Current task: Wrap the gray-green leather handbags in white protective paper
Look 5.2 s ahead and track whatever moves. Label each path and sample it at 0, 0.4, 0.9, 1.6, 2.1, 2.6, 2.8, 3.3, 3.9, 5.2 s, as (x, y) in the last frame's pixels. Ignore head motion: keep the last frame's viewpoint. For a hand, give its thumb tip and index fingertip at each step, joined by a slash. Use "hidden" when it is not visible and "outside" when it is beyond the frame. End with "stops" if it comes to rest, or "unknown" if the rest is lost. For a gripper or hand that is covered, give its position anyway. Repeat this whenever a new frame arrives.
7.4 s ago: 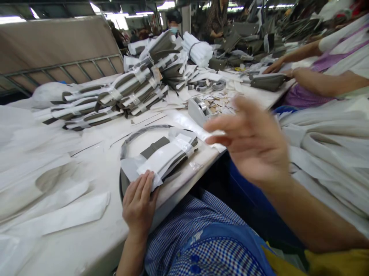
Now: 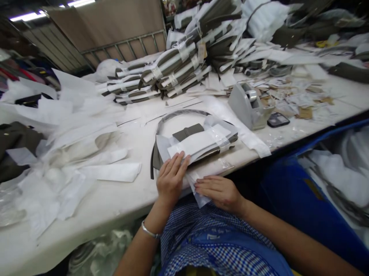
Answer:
gray-green handbag wrapped in white paper: (195, 146) (195, 146) (189, 148) (188, 146) (190, 145) (190, 147) (191, 146) (191, 144) (190, 144) (185, 147)
white protective paper strip: (199, 192) (198, 194) (185, 168) (180, 156) (177, 155) (178, 155) (177, 154) (176, 153) (176, 153) (176, 156)
left hand: (180, 168)/(190, 156) (181, 167)/(190, 158) (182, 172)/(187, 161) (179, 170)/(183, 167) (179, 169)/(182, 164) (177, 169)/(181, 158) stops
right hand: (208, 192)/(196, 192) (208, 192)/(195, 192) (193, 168)/(185, 169) (177, 152)/(180, 151) (176, 152)/(181, 147) (207, 124)/(204, 122) (263, 95)/(262, 100) (256, 94)/(256, 99) (286, 101)/(283, 106) (199, 166)/(208, 159)

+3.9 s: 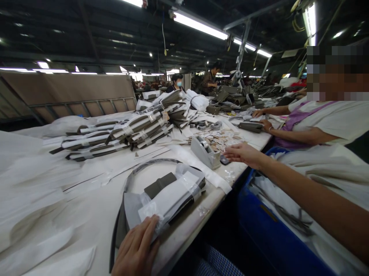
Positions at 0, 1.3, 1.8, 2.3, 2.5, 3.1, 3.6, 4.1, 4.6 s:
gray-green handbag wrapped in white paper: (164, 197) (160, 202) (151, 204) (148, 207) (147, 206) (153, 209) (157, 202) (154, 204) (161, 198)
right hand: (224, 149)/(224, 152) (177, 222)/(184, 210) (161, 226)/(159, 219) (161, 223)/(159, 218) (161, 210)/(160, 215) (152, 208)/(150, 206) (148, 212)/(145, 201) (138, 209)/(129, 192) (139, 196)/(136, 192)

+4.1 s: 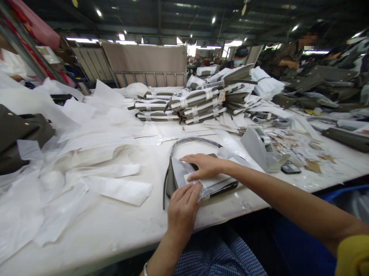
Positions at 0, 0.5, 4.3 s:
gray-green handbag wrapped in white paper: (202, 176) (208, 175) (231, 168)
left hand: (200, 196)/(201, 185) (200, 197)/(206, 188) (220, 178)/(203, 162)
right hand: (186, 174)/(179, 158) (187, 164)/(184, 160) outside/(367, 179)

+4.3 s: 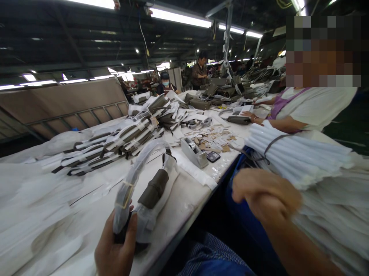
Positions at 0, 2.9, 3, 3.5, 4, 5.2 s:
gray-green handbag wrapped in white paper: (151, 196) hidden hidden (135, 192) (118, 222) (132, 216)
coiled shoulder strap with cardboard tag: hidden hidden hidden hidden (157, 184) (140, 185)

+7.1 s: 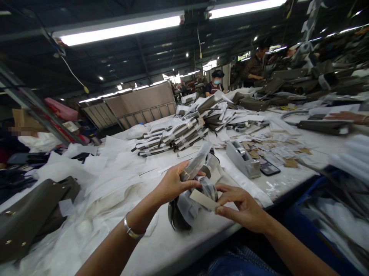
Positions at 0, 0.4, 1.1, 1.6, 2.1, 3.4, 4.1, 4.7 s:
gray-green handbag wrapped in white paper: (187, 203) (190, 199) (191, 202) (191, 200) (194, 201) (197, 201) (192, 205) (192, 207)
coiled shoulder strap with cardboard tag: (204, 193) (214, 169) (202, 177) (200, 176) (198, 171) (201, 181) (197, 180) (200, 185)
left hand: (202, 184)/(199, 171) (177, 156)/(189, 167) (196, 181)/(192, 181) (187, 175)/(186, 178) (182, 163)/(184, 178) (193, 183)/(190, 174) (188, 179)/(187, 171) (199, 185)/(197, 178)
right hand: (216, 210)/(216, 214) (215, 188)/(213, 187) (206, 196)/(206, 196) (229, 189)/(219, 185) (221, 186)/(219, 187) (201, 184)/(193, 180) (206, 180)/(200, 182) (202, 184)/(200, 187)

